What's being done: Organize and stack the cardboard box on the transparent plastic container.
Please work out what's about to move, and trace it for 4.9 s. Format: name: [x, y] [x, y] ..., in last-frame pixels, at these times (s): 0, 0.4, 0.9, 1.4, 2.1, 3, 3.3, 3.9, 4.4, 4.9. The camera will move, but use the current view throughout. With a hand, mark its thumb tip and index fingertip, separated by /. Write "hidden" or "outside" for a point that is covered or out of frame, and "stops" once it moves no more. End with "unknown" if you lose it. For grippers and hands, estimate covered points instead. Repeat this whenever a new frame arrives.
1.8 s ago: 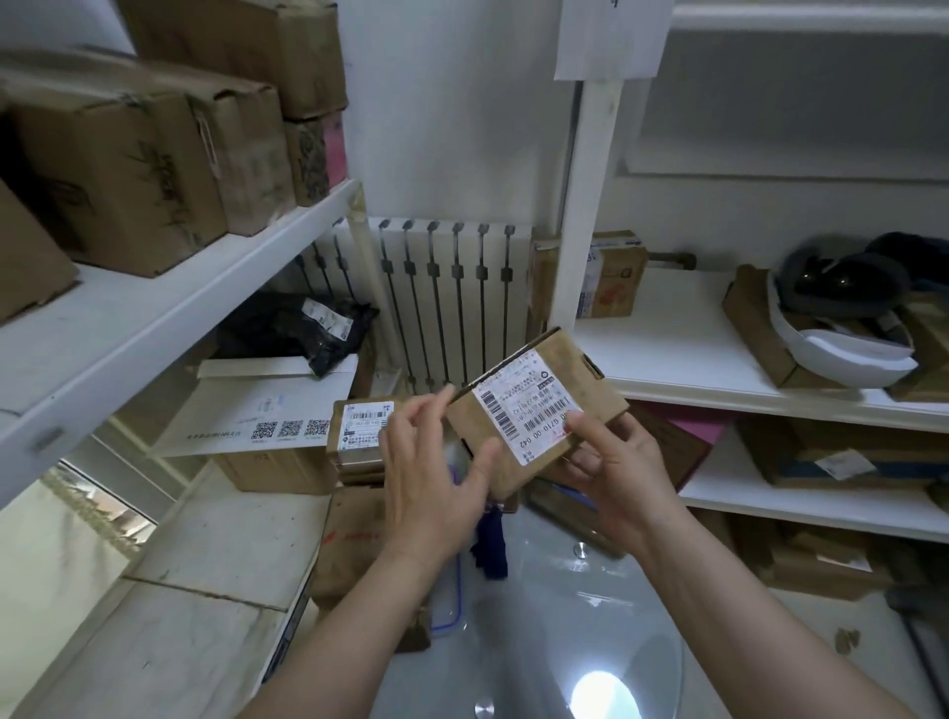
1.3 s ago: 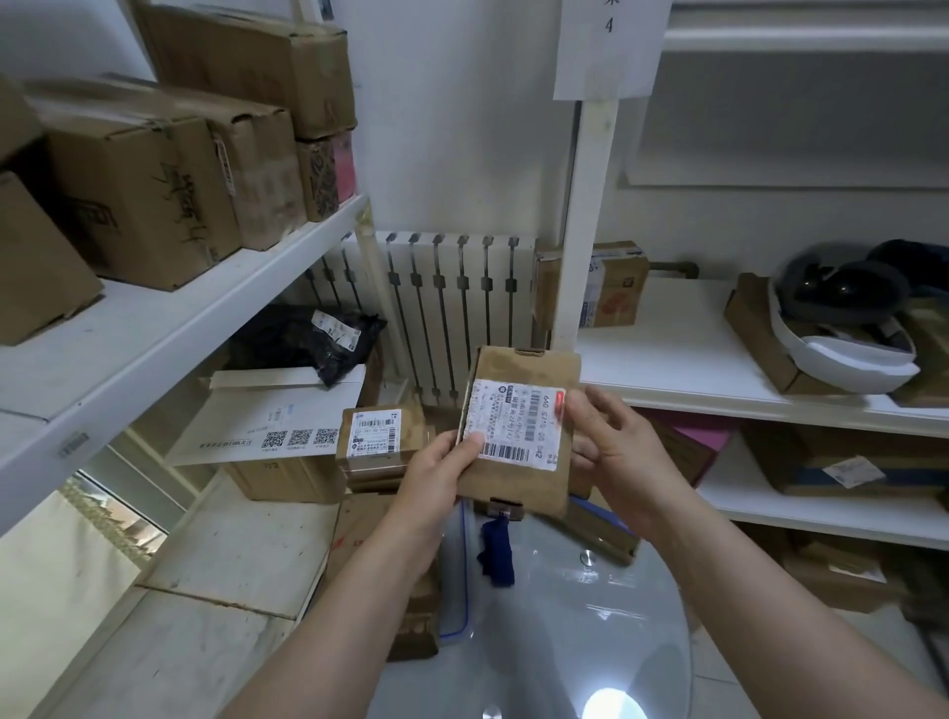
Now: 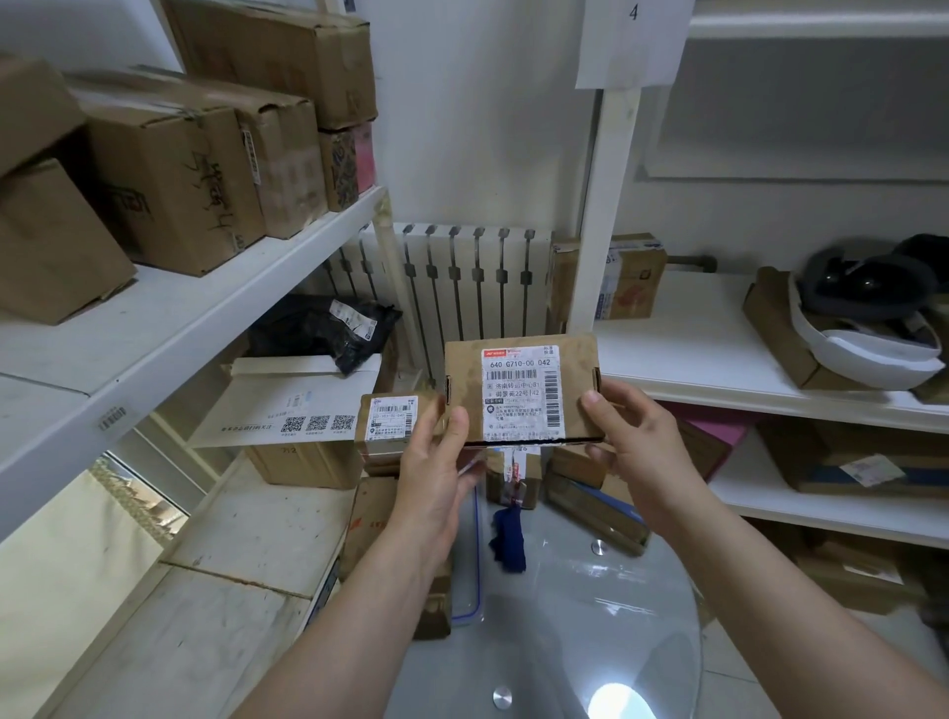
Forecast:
flat cardboard box with white shipping label: [523, 390] [518, 388] [514, 388] [506, 390] [498, 404] [496, 411] [490, 408] [503, 448] [482, 448] [405, 491]
left hand: [466, 410]/[463, 390] [453, 410]/[456, 390] [456, 413]/[456, 391] [450, 438]/[453, 396] [438, 448]/[428, 402] [441, 448]/[441, 417] [435, 447]/[443, 425] [486, 495]/[483, 432] [393, 459]/[400, 440] [349, 491]/[357, 492]
right hand: [585, 395]/[584, 378] [581, 384]/[579, 371] [580, 385]/[575, 372] [571, 388]/[567, 373] [554, 410]/[560, 391] [551, 403]/[537, 383] [569, 403]/[553, 381] [529, 410]/[530, 425] [509, 481]/[515, 430] [430, 534]/[417, 471]

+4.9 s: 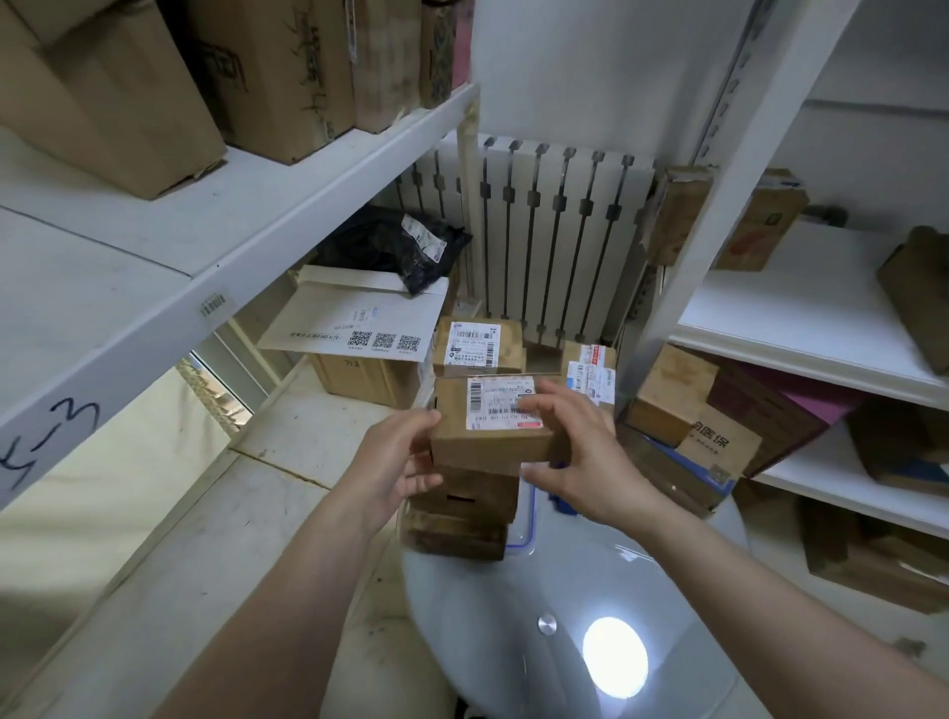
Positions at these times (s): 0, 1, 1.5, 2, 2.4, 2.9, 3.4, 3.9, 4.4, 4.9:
flat cardboard box with white shipping label: [498, 422] [565, 466] [511, 468] [456, 506] [466, 512] [464, 511] [457, 509] [460, 508] [431, 505] [431, 505]
left hand: [440, 413]/[444, 415] [449, 484]/[450, 488] [417, 469]/[427, 463] [388, 482]/[405, 483] [405, 487]/[412, 478] [405, 473]/[415, 471] [403, 475]/[407, 468] [424, 438]/[418, 428] [546, 403]/[547, 395] [658, 400]/[638, 381]
right hand: [522, 470]/[515, 404] [597, 484]/[613, 452] [548, 495]/[560, 450] [483, 525]/[494, 481] [491, 536]/[506, 497] [484, 535]/[502, 492] [486, 530]/[501, 484] [487, 516]/[513, 462] [600, 447]/[614, 441] [696, 434]/[708, 438]

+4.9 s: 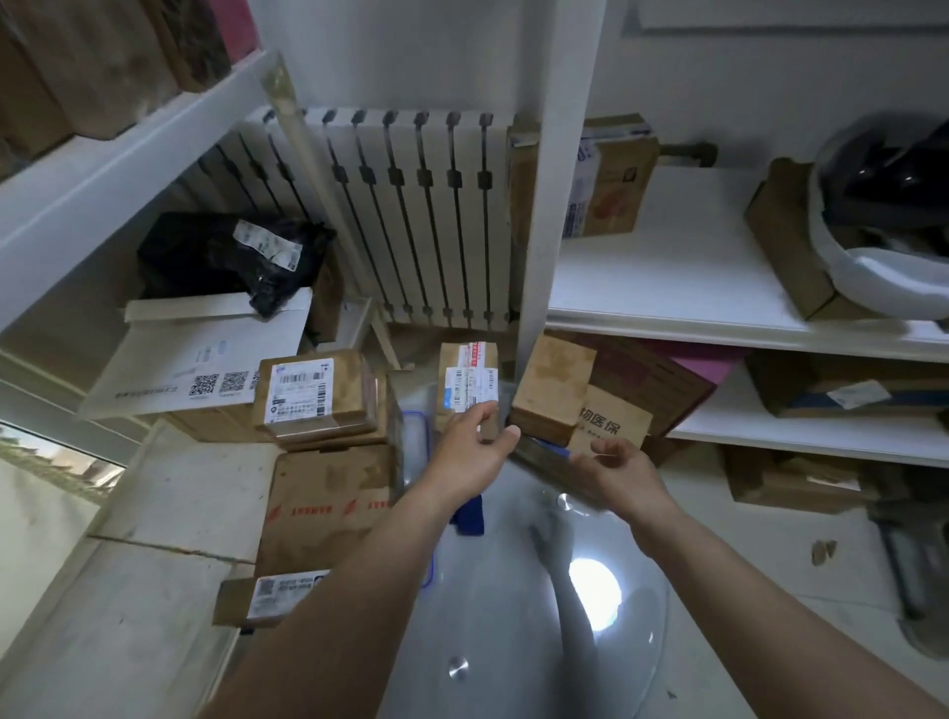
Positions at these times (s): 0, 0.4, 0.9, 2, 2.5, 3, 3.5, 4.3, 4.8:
cardboard box with red-and-white tape: [469, 384] [469, 384] [469, 384] [467, 387] [468, 378] [495, 357] [519, 377] [516, 432] [521, 395]
small cardboard box with orange tape: [553, 387] [553, 386] [565, 391] [579, 413] [581, 412] hidden hidden hidden hidden
left hand: [517, 422]/[500, 397] [532, 391]/[502, 374] [540, 412]/[537, 405] [508, 421]/[453, 382] [510, 413]/[453, 374] [485, 404]/[439, 347] [451, 438]/[469, 398] [448, 417]/[439, 433] [470, 428]/[432, 401]
right hand: [565, 451]/[584, 446] [572, 406]/[575, 399] [570, 426]/[585, 405] [602, 424]/[611, 413] [608, 406]/[627, 394] [553, 379]/[569, 369] [536, 459]/[561, 397] [565, 523]/[594, 379] [579, 413]/[566, 395]

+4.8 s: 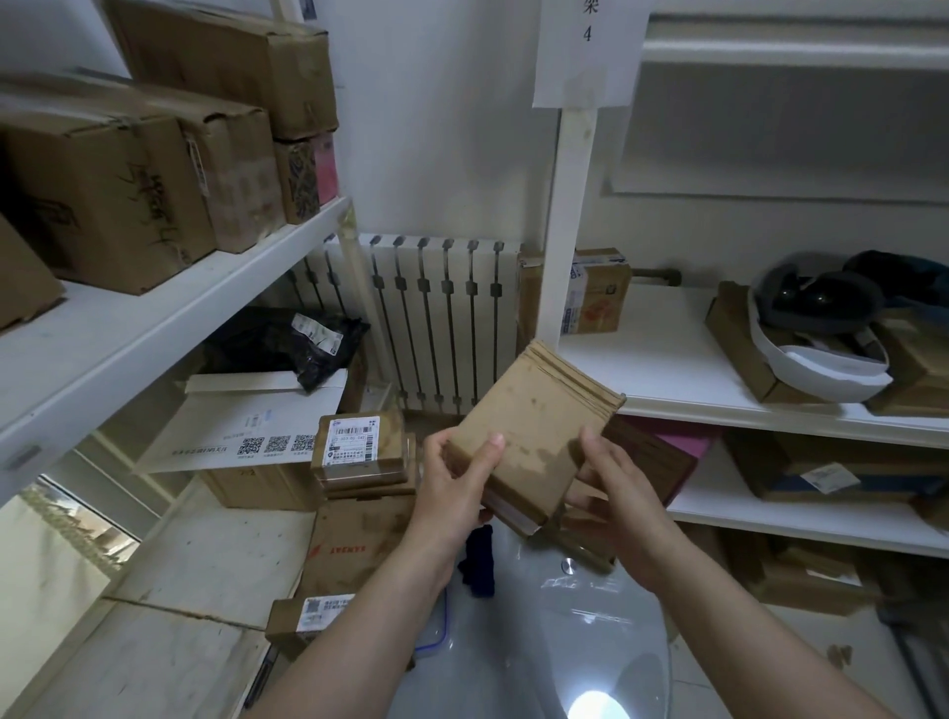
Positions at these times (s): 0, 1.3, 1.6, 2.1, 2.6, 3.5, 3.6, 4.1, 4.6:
flat cardboard box with white shipping label: [316, 620] [316, 620] [316, 620] [316, 620] [316, 620] [336, 625] [331, 625] [270, 663] [263, 652]
cardboard box with red-and-white tape: [534, 434] [445, 517] [446, 520] [448, 527] [447, 521] [453, 542] [448, 544] [408, 554] [402, 533]
left hand: [505, 436]/[473, 429] [354, 520]/[385, 515] [356, 529]/[387, 523] [356, 541]/[384, 531] [347, 592]/[369, 538] [356, 616]/[379, 558] [355, 608]/[372, 552] [287, 622]/[301, 568] [285, 651]/[315, 590]
right hand: [577, 433]/[567, 431] [485, 493]/[471, 507] [486, 496]/[468, 510] [487, 497]/[468, 513] [483, 497]/[471, 507] [489, 517]/[479, 530] [482, 517]/[473, 530] [440, 535]/[435, 556] [400, 547]/[405, 562]

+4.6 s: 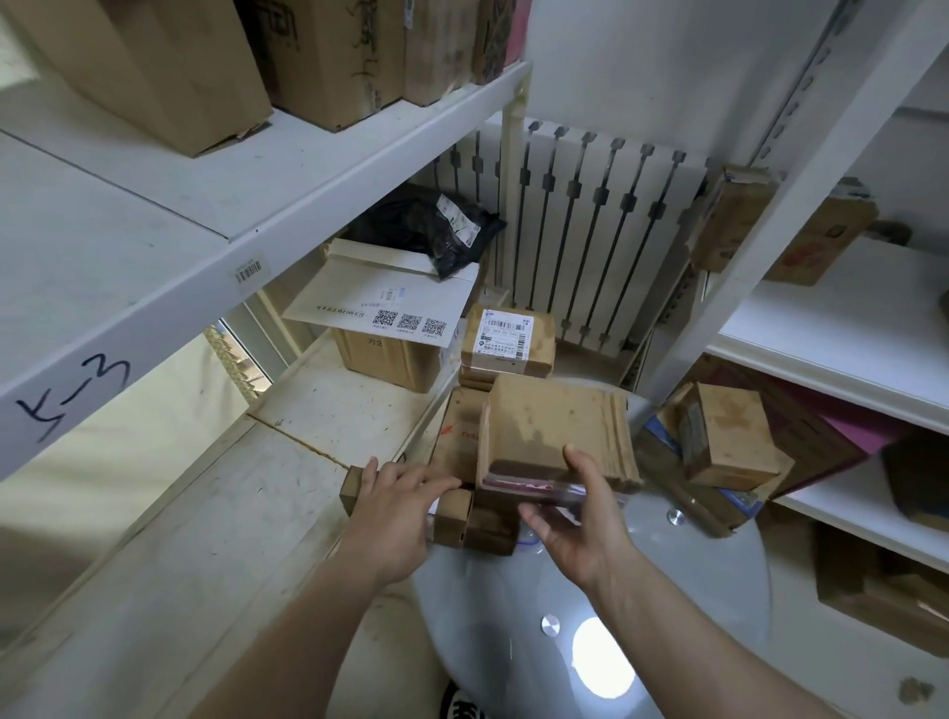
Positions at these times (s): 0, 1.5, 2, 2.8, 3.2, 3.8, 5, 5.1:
flat cardboard box with white shipping label: [408, 504] [453, 497] [467, 499] [476, 495] stops
cardboard box with red-and-white tape: [556, 439] [502, 413] [502, 413] [498, 415] [497, 417] [482, 414] stops
left hand: [428, 510]/[459, 465] [465, 522]/[494, 480] [460, 529]/[501, 477] [444, 401]/[443, 403] [473, 392]/[438, 364] [702, 430]/[689, 438] [703, 393]/[695, 412] [708, 387]/[700, 398]
right hand: [557, 453]/[554, 467] [588, 438]/[554, 463] [579, 453]/[549, 485] [554, 420]/[555, 417] [581, 425]/[575, 433] [767, 474]/[797, 491] [708, 442]/[768, 429] [711, 443]/[775, 425]

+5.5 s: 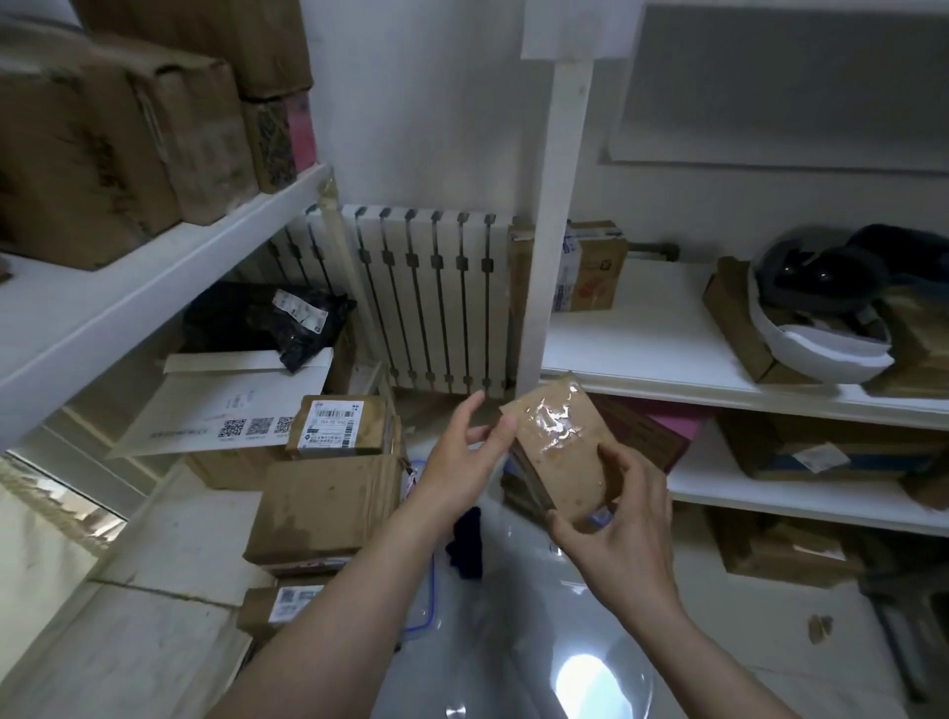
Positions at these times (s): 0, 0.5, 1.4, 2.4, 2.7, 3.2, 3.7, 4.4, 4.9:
small cardboard box with orange tape: [564, 448] [552, 457] [525, 453] [483, 445] [464, 437] [468, 417] [447, 421] [368, 396] [326, 395]
left hand: [517, 413]/[484, 387] [531, 490]/[477, 409] [493, 498]/[452, 416] [412, 437]/[427, 432] [385, 437]/[407, 422] [383, 486]/[392, 401] [377, 436]/[377, 399] [307, 430]/[298, 382] [264, 434]/[262, 384]
right hand: [550, 519]/[597, 444] [545, 545]/[631, 447] [564, 466]/[555, 447] [504, 519]/[551, 373] [536, 461]/[524, 417] [528, 438]/[519, 389] [510, 432]/[499, 394] [417, 403]/[414, 386] [370, 413]/[364, 389]

